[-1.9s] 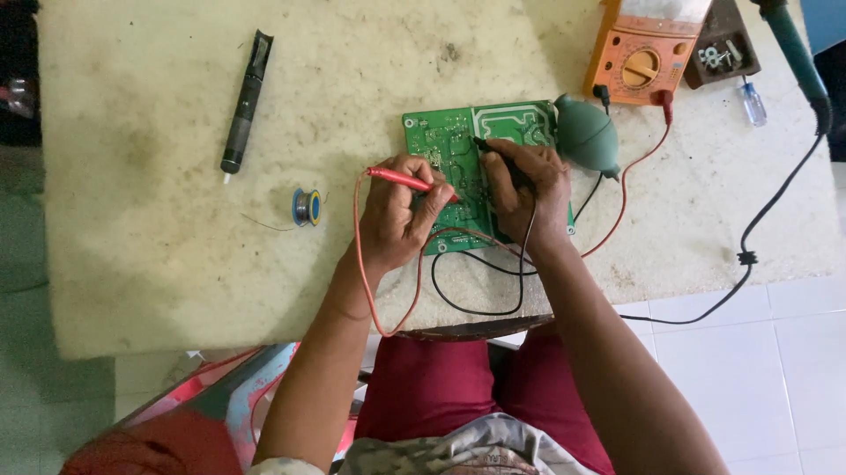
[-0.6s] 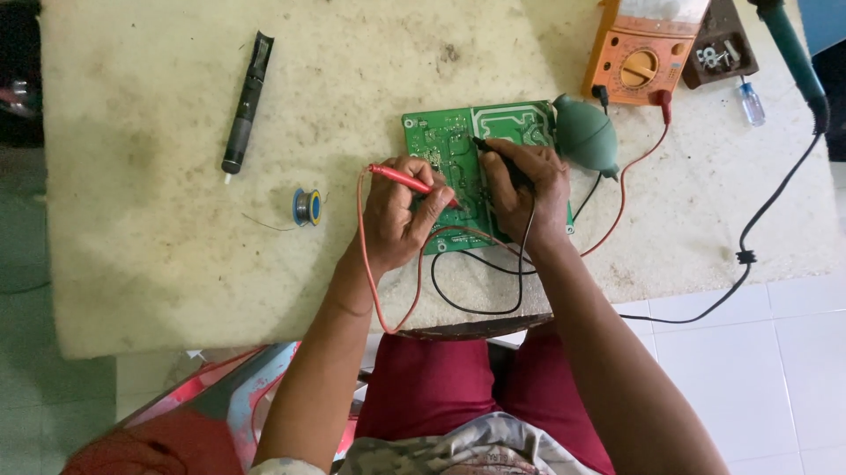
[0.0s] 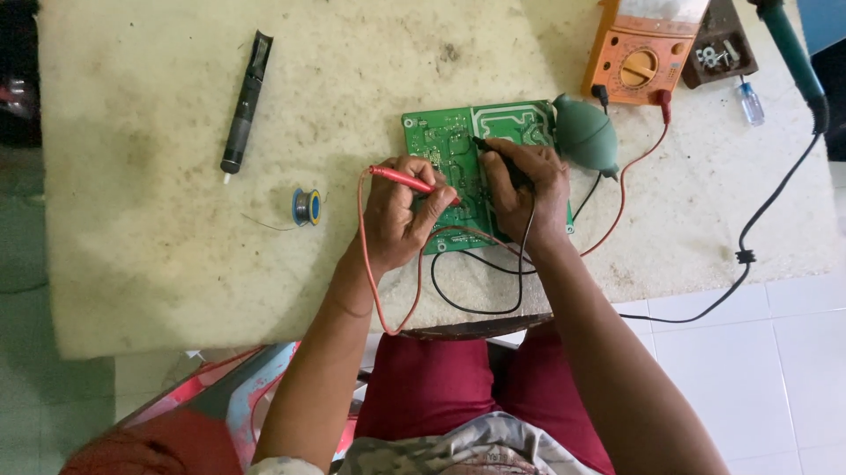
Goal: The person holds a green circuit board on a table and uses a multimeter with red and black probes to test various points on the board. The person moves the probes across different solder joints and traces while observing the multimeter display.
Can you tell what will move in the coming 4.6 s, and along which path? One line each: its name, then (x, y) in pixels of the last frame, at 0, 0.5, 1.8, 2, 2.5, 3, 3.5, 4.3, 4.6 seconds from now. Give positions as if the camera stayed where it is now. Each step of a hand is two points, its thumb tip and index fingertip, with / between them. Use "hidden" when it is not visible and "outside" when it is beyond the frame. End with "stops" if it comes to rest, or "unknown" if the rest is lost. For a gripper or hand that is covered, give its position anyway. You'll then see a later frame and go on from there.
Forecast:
red multimeter probe: (410, 182) (415, 186) (391, 254) (401, 236) (401, 237) (400, 233) (407, 232) (398, 240) (399, 235)
left hand: (453, 192)/(434, 192) (456, 192)/(434, 190) (440, 250)/(430, 244) (444, 224)/(432, 221) (442, 225)/(430, 224) (444, 226)/(433, 222) (446, 227)/(443, 223) (446, 231)/(433, 229) (446, 226)/(433, 224)

